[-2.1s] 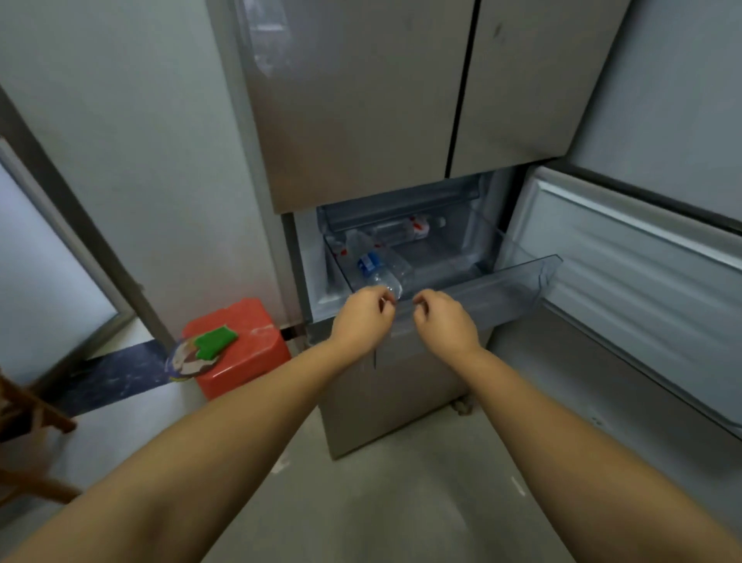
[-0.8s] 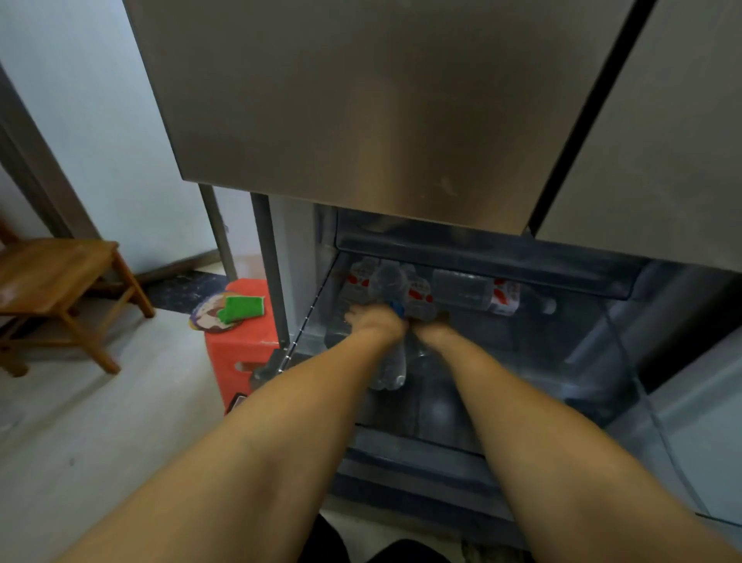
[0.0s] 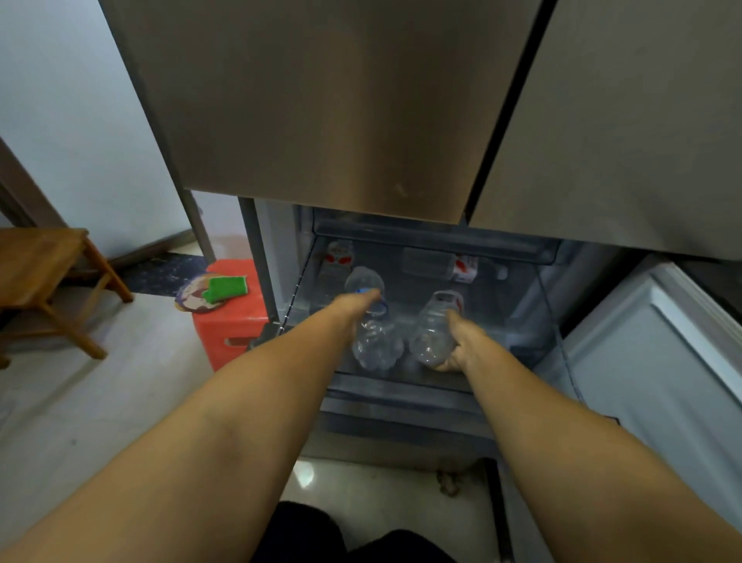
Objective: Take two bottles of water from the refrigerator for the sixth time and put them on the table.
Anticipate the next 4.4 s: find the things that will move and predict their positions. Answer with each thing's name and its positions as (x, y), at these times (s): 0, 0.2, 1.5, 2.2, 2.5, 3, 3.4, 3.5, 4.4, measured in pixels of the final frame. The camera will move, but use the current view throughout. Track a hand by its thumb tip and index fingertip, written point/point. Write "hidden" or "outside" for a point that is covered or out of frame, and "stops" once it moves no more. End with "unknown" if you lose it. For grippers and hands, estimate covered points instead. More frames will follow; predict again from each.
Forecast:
blue-label water bottle: (372, 317) (375, 301) outside hidden hidden hidden hidden hidden hidden
red-label water bottle: (436, 327) (447, 326) outside hidden hidden hidden hidden hidden hidden
left hand: (383, 300)/(384, 310) (378, 269)/(386, 288) outside unknown
right hand: (435, 302)/(427, 320) (455, 301)/(437, 320) outside unknown

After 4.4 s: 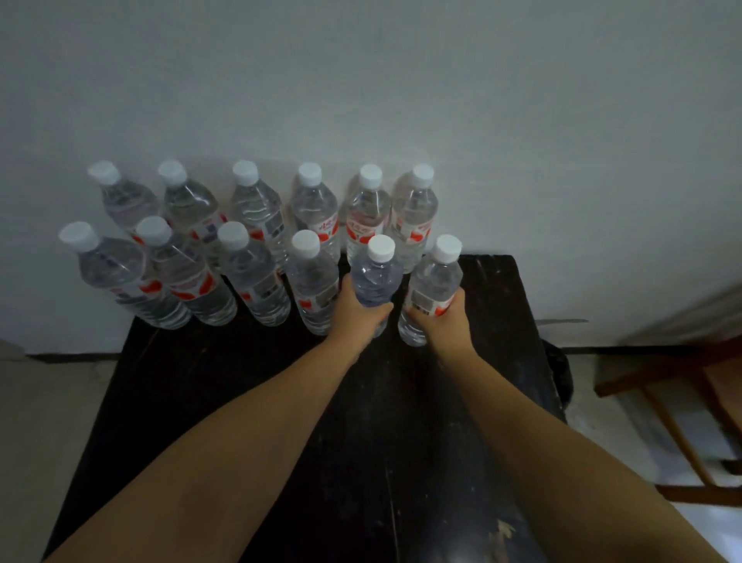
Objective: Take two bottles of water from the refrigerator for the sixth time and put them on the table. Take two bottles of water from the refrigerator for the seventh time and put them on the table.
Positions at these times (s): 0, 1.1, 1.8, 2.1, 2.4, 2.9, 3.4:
left hand: (392, 301)/(365, 269) (375, 422)/(368, 389) outside outside outside unknown
right hand: (406, 308)/(440, 281) (455, 445)/(454, 422) outside outside outside unknown

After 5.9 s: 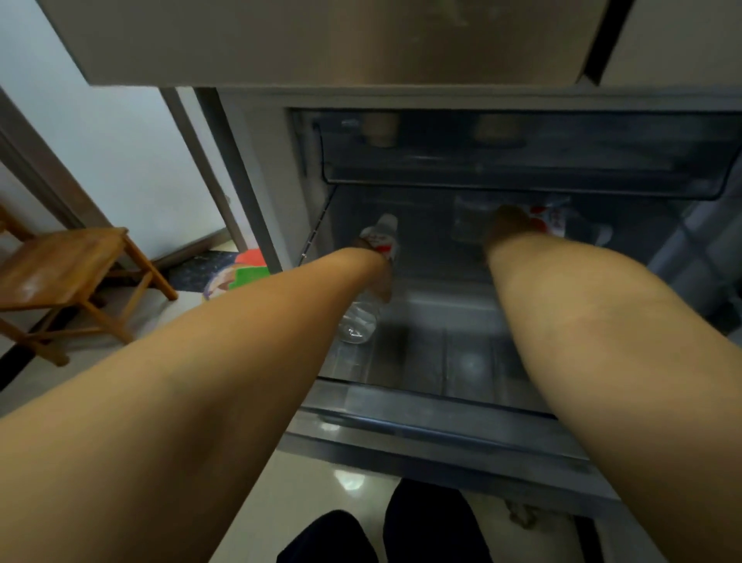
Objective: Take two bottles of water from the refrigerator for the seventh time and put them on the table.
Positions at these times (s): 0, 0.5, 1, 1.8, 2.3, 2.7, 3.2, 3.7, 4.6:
red-label water bottle: hidden hidden (381, 295) (301, 308) outside hidden hidden hidden hidden
red-label water bottle: hidden hidden (519, 278) (551, 374) (362, 521) outside hidden hidden hidden

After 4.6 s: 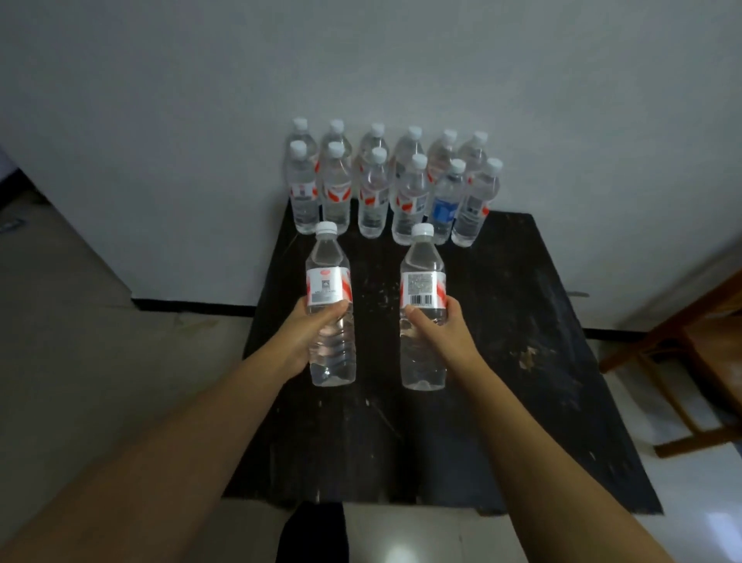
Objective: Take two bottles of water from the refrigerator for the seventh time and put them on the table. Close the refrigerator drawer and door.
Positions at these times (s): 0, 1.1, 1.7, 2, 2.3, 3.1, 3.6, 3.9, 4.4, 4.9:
red-label water bottle: (330, 306) (297, 220) (294, 225) (294, 225) (294, 225) hidden hidden hidden hidden hidden
red-label water bottle: (423, 309) (339, 225) (336, 226) (336, 226) (336, 226) hidden hidden hidden hidden hidden
left hand: (353, 305)/(336, 296) (313, 242)/(294, 214) (311, 269)/(296, 267) (375, 272)/(365, 275) (457, 305)/(444, 303) outside outside unknown
right hand: (406, 309)/(431, 293) (324, 242)/(350, 225) (368, 278)/(390, 262) (408, 287)/(410, 288) (492, 330)/(494, 330) outside unknown

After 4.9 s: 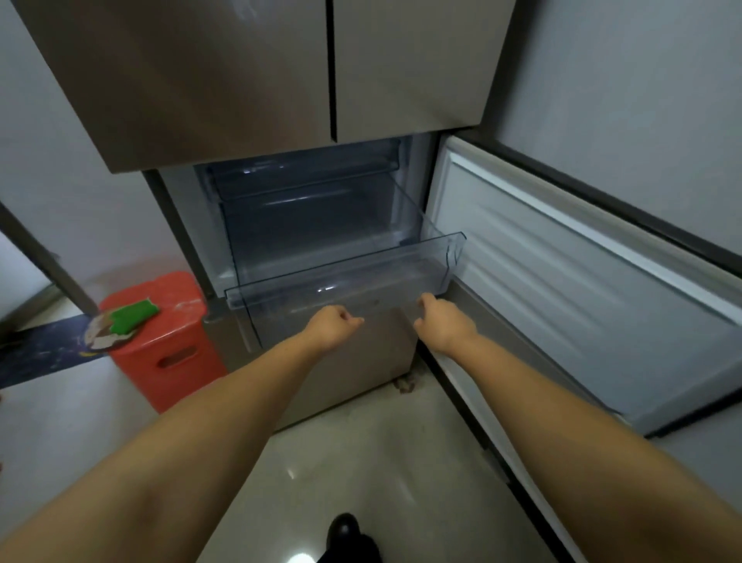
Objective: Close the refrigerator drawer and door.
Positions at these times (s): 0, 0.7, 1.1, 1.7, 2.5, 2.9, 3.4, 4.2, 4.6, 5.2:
clear plastic refrigerator drawer: (336, 255) (341, 250) (335, 240) (326, 229) (318, 223) (305, 217) (305, 217) (305, 217) (305, 217) hidden
refrigerator compartment door: (586, 279) (586, 279) (586, 279) (586, 279) (586, 279) (586, 279) (577, 276) (432, 321) (360, 253) (343, 224)
left hand: (361, 316)/(353, 328) (316, 269)/(333, 276) (307, 250)/(329, 254) (295, 217)/(296, 221) (312, 220)/(316, 226) (441, 201)/(458, 200) (641, 219)/(636, 207) (450, 264)/(449, 224) (284, 273)/(292, 225) (222, 270)/(228, 220)
right hand: (420, 317)/(422, 302) (403, 246)/(399, 259) (391, 233)/(386, 246) (363, 195)/(361, 208) (375, 201)/(371, 200) (510, 162)/(494, 166) (740, 250)/(718, 250) (462, 313)/(448, 297) (368, 263)/(348, 217) (317, 243)/(288, 193)

